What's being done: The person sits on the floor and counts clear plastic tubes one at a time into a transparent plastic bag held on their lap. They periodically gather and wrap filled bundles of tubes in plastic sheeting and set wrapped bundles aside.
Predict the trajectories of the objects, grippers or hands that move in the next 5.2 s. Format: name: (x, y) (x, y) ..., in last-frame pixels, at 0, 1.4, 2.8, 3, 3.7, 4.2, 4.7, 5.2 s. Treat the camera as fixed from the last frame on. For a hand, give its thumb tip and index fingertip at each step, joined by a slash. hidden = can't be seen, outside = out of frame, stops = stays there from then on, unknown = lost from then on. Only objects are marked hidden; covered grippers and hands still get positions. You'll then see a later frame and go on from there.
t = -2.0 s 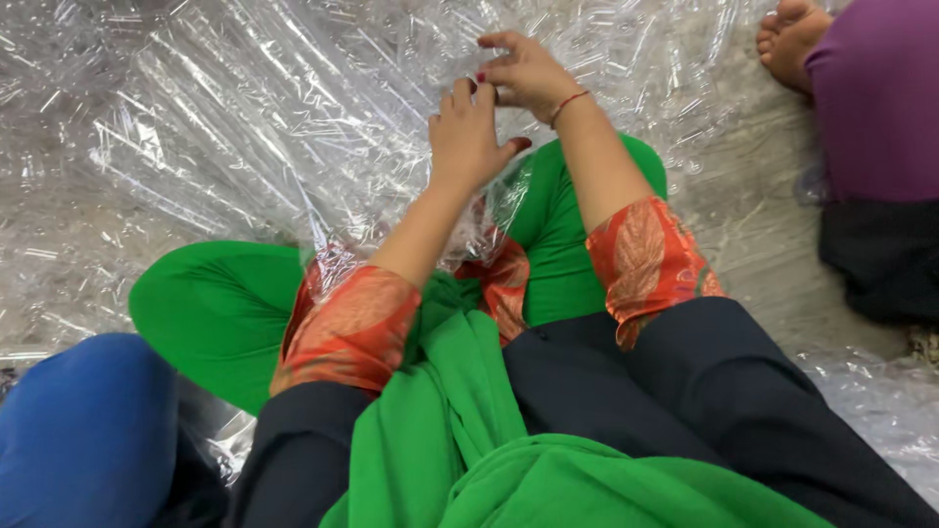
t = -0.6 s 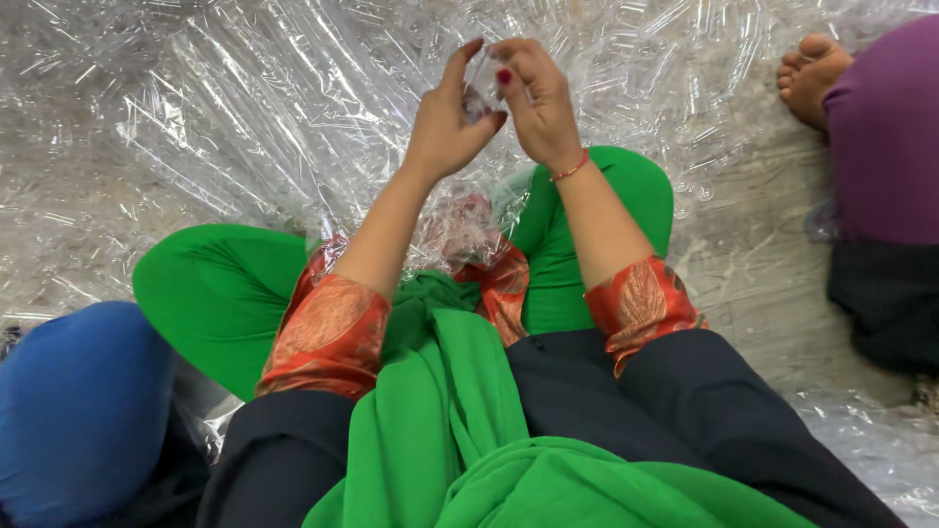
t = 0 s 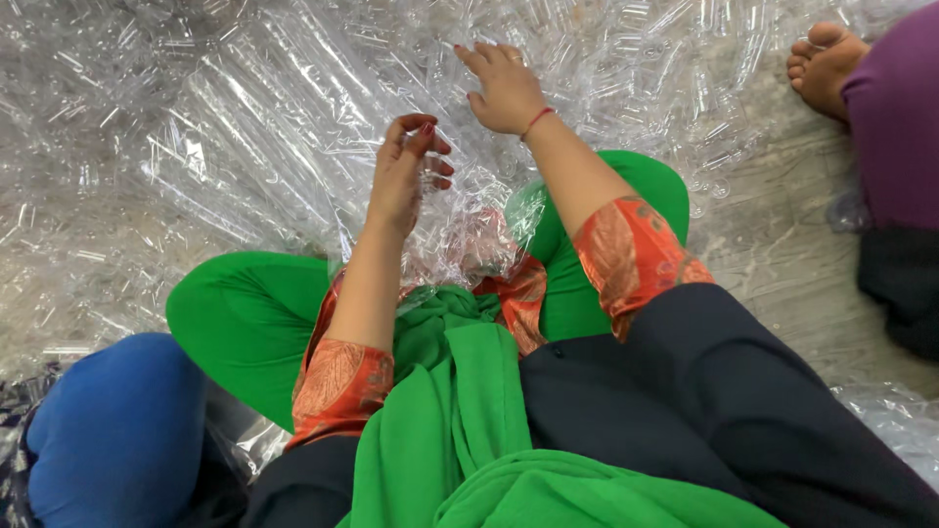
stack of clear plastic tubes: (434, 144) (464, 137) (473, 147) (464, 140) (458, 144) (433, 162) (424, 158) (440, 155)
left hand: (425, 130)/(432, 118) (470, 159)/(462, 134) (457, 183)/(462, 104) (461, 172)/(455, 103) (460, 161)/(436, 98) (442, 168)/(422, 112) (431, 176)/(408, 123) (445, 186)/(424, 130)
right hand: (459, 88)/(449, 29) (474, 123)/(471, 111) (505, 98)/(485, 106) (511, 93)/(494, 117) (499, 109)/(478, 111) (491, 125)/(492, 89) (492, 80)/(461, 46) (473, 62)/(465, 31)

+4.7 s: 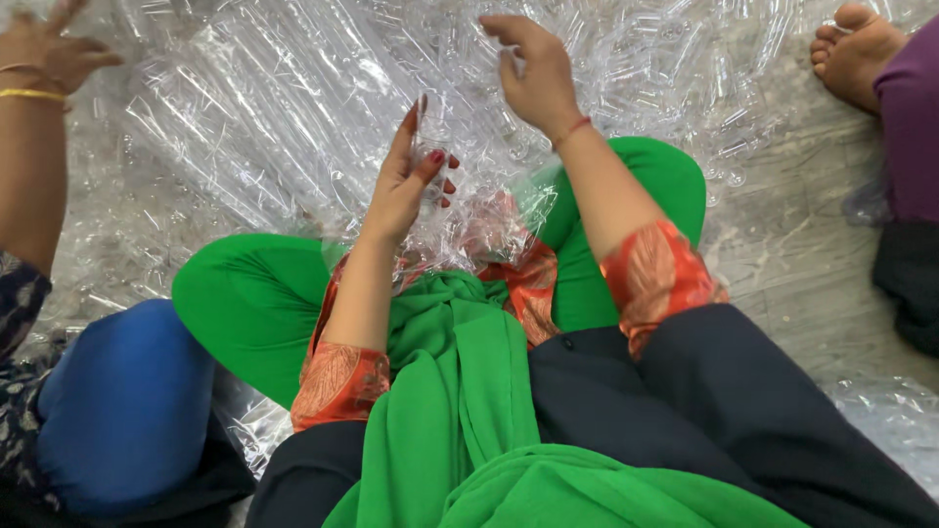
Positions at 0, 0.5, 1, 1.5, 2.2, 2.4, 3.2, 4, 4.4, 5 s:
stack of clear plastic tubes: (434, 139) (451, 137) (430, 135) (433, 132) (482, 116) (442, 83) (424, 109) (475, 161) (456, 139) (558, 172)
left hand: (441, 159)/(419, 103) (455, 168)/(435, 110) (439, 169)/(412, 111) (446, 173)/(417, 107) (469, 183)/(445, 113) (446, 168)/(415, 103) (431, 192)/(397, 128) (446, 241)/(422, 167) (475, 238)/(405, 176) (378, 262)/(367, 228)
right hand: (506, 59)/(475, 23) (488, 38)/(480, 7) (472, 19)/outside (499, 12)/outside (552, 26)/(518, 5) outside (508, 33)/outside (520, 134)/(493, 61) (474, 267)/(456, 210) (600, 252)/(598, 196)

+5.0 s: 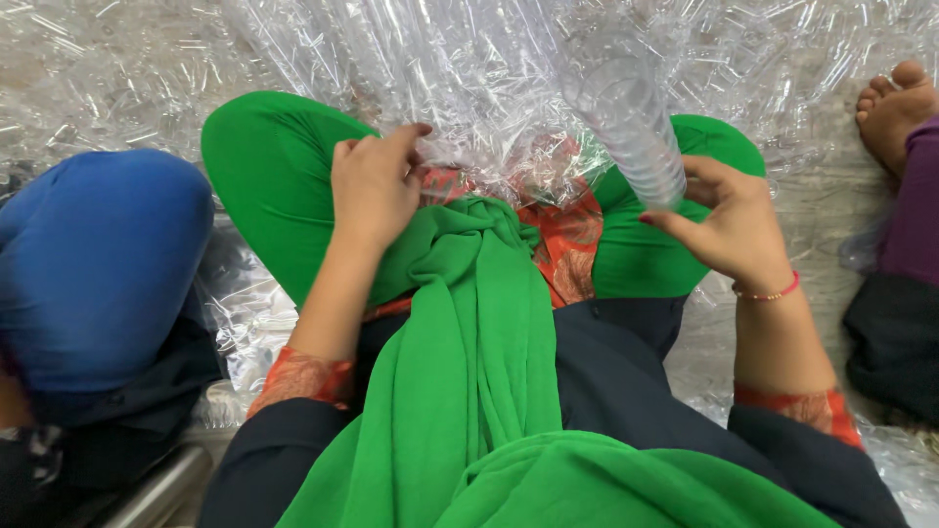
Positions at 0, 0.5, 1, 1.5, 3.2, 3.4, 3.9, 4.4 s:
stack of clear plastic tubes: (634, 129) (544, 186) hidden hidden hidden hidden hidden hidden
clear plastic bag of tubes: (462, 66) (462, 66) (436, 23) (424, 20) (534, 135) (573, 160) (573, 206) (524, 210)
left hand: (421, 173)/(423, 133) (403, 146)/(416, 91) (474, 163)/(499, 118) (462, 197)/(500, 156) outside (459, 239)/(446, 99) (453, 161)/(478, 159) (333, 210)/(360, 216)
right hand: (650, 219)/(663, 164) (619, 240)/(631, 195) (470, 120)/(464, 65) (414, 123)/(382, 79) (795, 181)/outside (786, 220)/(800, 56) (896, 336)/outside (725, 242)/(679, 229)

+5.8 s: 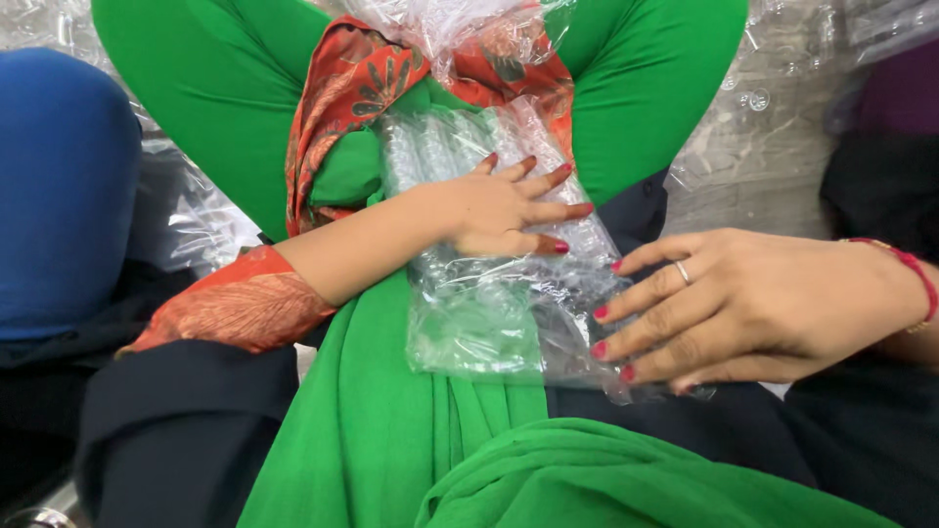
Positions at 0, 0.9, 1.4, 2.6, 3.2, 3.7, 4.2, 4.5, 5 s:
clear plastic bag of tubes: (491, 235) (521, 198) (496, 237) (479, 213) (679, 225) (714, 304) stops
left hand: (553, 253)/(585, 207) (407, 209)/(448, 174) (428, 340)/(456, 313) (372, 227)/(419, 178) (591, 131)/(596, 83) (621, 438)/(666, 408) (654, 345)/(711, 309) (469, 65)/outside (424, 67)/(428, 44)
right hand: (693, 397)/(634, 380) (764, 142)/(651, 131) (667, 382)/(586, 378) (553, 210)/(530, 164) unknown

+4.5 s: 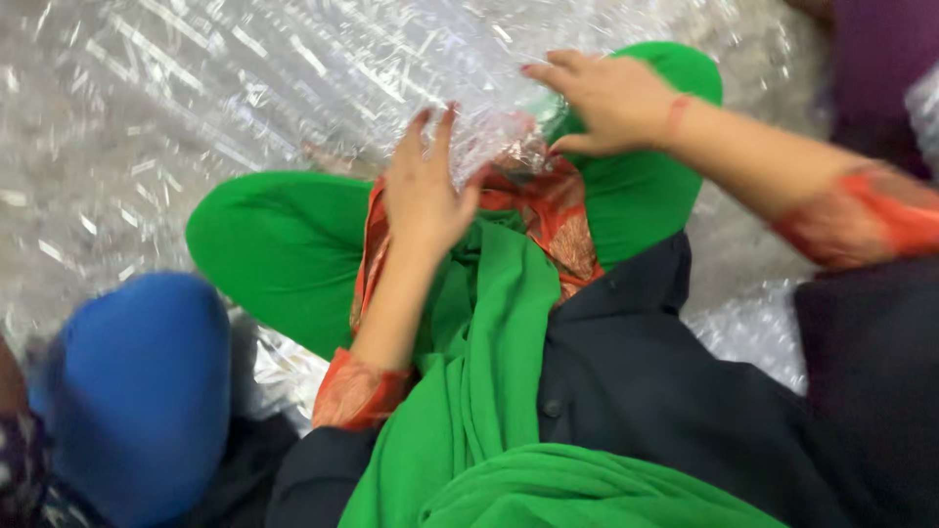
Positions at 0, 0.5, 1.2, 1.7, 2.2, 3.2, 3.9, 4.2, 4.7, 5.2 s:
clear plastic bag of tubes: (396, 73) (396, 73) (396, 73) (377, 68) (425, 94) (548, 298) (547, 281) (544, 280) (754, 122) outside
left hand: (493, 176)/(462, 111) (449, 181)/(449, 163) (296, 167)/(261, 156) (167, 43)/(160, 42) outside/(146, 31) (495, 372)/(483, 365) (486, 310)/(545, 265) (469, 336)/(506, 290) (606, 141)/(578, 54) (864, 520)/(870, 461)
right hand: (561, 150)/(535, 68) (566, 125)/(534, 100) (370, 121)/(348, 83) unknown

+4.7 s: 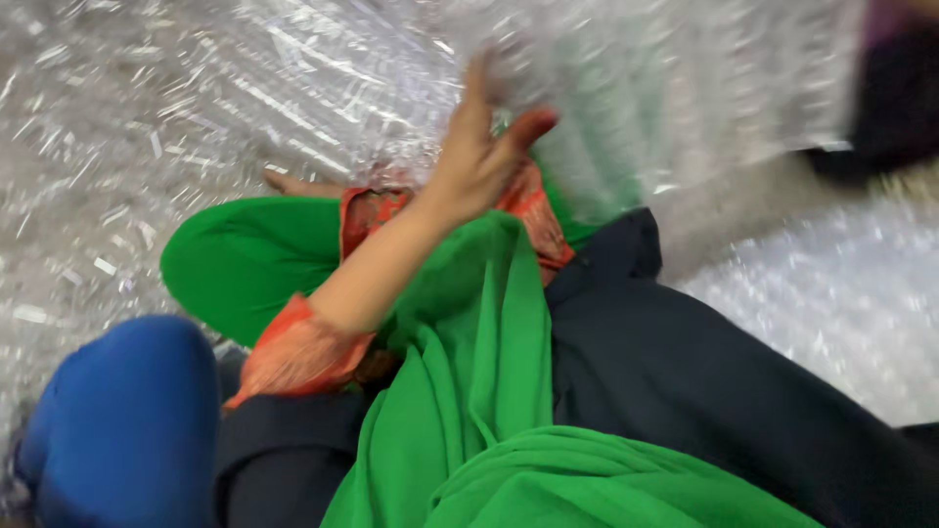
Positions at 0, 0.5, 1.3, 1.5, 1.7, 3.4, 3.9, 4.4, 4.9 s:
clear plastic bag of tubes: (675, 88) outside (878, 380) (878, 380) (878, 380) hidden hidden hidden hidden
clear plastic bag of tubes: (323, 88) (323, 88) (323, 88) (323, 88) (323, 88) (367, 99) outside (451, 9) outside
left hand: (549, 127)/(510, 52) (858, 457)/(857, 401) (752, 432)/(826, 395) (750, 391)/(810, 362) (583, 237)/(591, 200) (262, 127)/(256, 120) outside (418, 108)/(387, 34) (354, 85)/(382, 39)

